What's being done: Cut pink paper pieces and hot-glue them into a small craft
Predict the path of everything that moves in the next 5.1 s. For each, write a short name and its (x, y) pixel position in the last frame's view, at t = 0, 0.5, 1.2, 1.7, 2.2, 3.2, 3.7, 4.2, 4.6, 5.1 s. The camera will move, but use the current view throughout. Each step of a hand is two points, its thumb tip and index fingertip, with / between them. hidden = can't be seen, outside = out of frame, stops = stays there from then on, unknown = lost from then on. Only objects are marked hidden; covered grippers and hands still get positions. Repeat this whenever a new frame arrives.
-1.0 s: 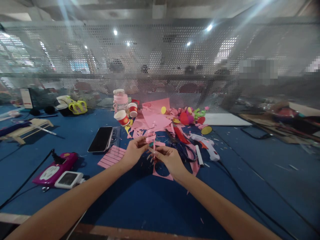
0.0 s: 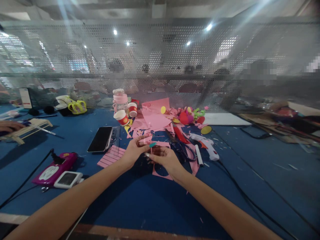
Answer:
pink paper strip: (153, 142) (158, 142) (163, 141) (165, 142) (165, 142) (163, 145) (154, 151) (158, 153) (151, 155) (151, 154)
left hand: (152, 145)/(149, 134) (152, 144)/(149, 134) (154, 148)/(151, 134) (154, 148)/(154, 140) (153, 146)/(149, 147) (154, 147)/(152, 146) (155, 149)/(153, 146) (155, 148)/(152, 146) (154, 148)/(149, 146) (158, 151)/(158, 149)
right hand: (149, 155)/(150, 151) (160, 142)/(157, 140) (164, 141)/(163, 141) (163, 142)/(161, 141) (164, 141)/(163, 142) (163, 146)/(158, 150) (165, 153)/(154, 147) (157, 148)/(162, 144) (152, 154)/(161, 144) (153, 149)/(161, 145)

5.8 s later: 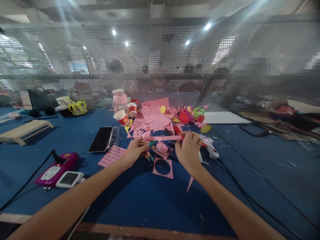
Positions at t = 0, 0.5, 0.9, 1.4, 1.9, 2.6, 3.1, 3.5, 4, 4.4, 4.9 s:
pink paper strip: (161, 138) (150, 138) (147, 148) (154, 147) (155, 148) (152, 150) (152, 149) (153, 150) (151, 148) (148, 144) (138, 145)
white hot glue gun: (207, 143) (207, 143) (206, 135) (205, 126) (173, 130) (171, 130) (170, 131) (171, 130) (171, 130) (173, 130) (204, 138)
left hand: (153, 144)/(150, 143) (150, 143)/(145, 140) (149, 143)/(146, 141) (150, 144)/(146, 141) (151, 145)/(147, 141) (151, 146)/(148, 142) (151, 145)/(148, 142) (152, 146)/(148, 142) (152, 146)/(148, 142) (152, 145)/(147, 140) (152, 143)/(145, 138)

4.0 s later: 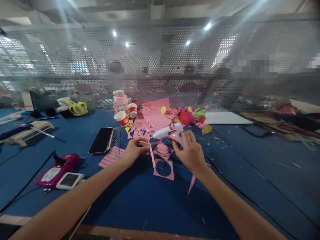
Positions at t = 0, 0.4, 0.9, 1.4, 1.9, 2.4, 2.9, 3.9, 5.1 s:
pink paper strip: (151, 149) (149, 145) (138, 146) (139, 147) (145, 148) (149, 152) (155, 136) stops
white hot glue gun: (171, 131) (174, 131) (205, 139) (213, 145) stops
left hand: (152, 147)/(149, 143) (152, 146)/(148, 141) (152, 144)/(145, 139) (153, 148)/(142, 143) (154, 150)/(142, 144) (156, 153)/(144, 146) (153, 150)/(147, 136) (150, 144)/(146, 129) (150, 141)/(152, 137)
right hand: (174, 140)/(177, 137) (175, 139)/(180, 135) (205, 141)/(220, 139) (157, 147)/(152, 145) (156, 150)/(151, 149) (154, 152)/(151, 150) (167, 140)/(165, 137) (160, 145)/(160, 142) (156, 148)/(156, 145)

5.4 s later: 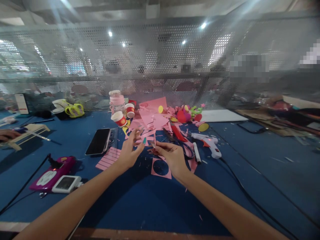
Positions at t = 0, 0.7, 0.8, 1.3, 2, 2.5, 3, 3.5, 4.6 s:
left hand: (144, 142)/(141, 129) (142, 141)/(140, 139) (141, 141)/(140, 138) (143, 142)/(144, 135) (149, 144)/(145, 142) (146, 139)/(140, 149) (146, 142)/(141, 151) (147, 143)/(141, 152) (146, 141)/(144, 151)
right hand: (155, 146)/(155, 143) (153, 147)/(153, 143) (153, 147)/(152, 144) (152, 148)/(151, 145) (153, 149)/(151, 146) (154, 147)/(154, 144) (156, 147)/(162, 145) (156, 148)/(162, 145) (150, 152)/(158, 147)

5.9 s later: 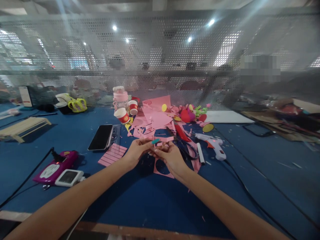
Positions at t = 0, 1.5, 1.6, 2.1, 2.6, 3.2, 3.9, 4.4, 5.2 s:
pink paper strip: (159, 140) (162, 141) (162, 141) (158, 149) (148, 137) (153, 137) (154, 138) (153, 137) (153, 141)
left hand: (155, 143)/(156, 142) (159, 151)/(145, 135) (160, 151)/(145, 136) (156, 152)/(159, 140) unknown
right hand: (154, 149)/(164, 145) (155, 150)/(165, 142) (155, 150)/(165, 142) (157, 150)/(168, 144) (159, 146)/(167, 143) (160, 146)/(168, 143) (158, 148)/(166, 144) (159, 146)/(167, 144) (153, 153)/(163, 147)

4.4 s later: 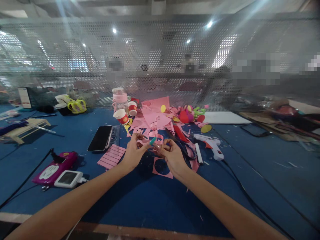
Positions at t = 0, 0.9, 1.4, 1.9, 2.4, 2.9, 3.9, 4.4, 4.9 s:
pink paper strip: (152, 138) (152, 141) (145, 137) (147, 139) (152, 145) (154, 146) (149, 138) (146, 137) (144, 136)
left hand: (150, 141)/(145, 138) (153, 145)/(152, 145) (150, 140)/(150, 141) (152, 145)/(153, 145) (156, 152)/(156, 152) (158, 154)/(159, 153) (149, 140)/(149, 140) (151, 146)/(144, 138) (150, 143)/(141, 136)
right hand: (157, 146)/(165, 145) (152, 153)/(161, 148) unknown

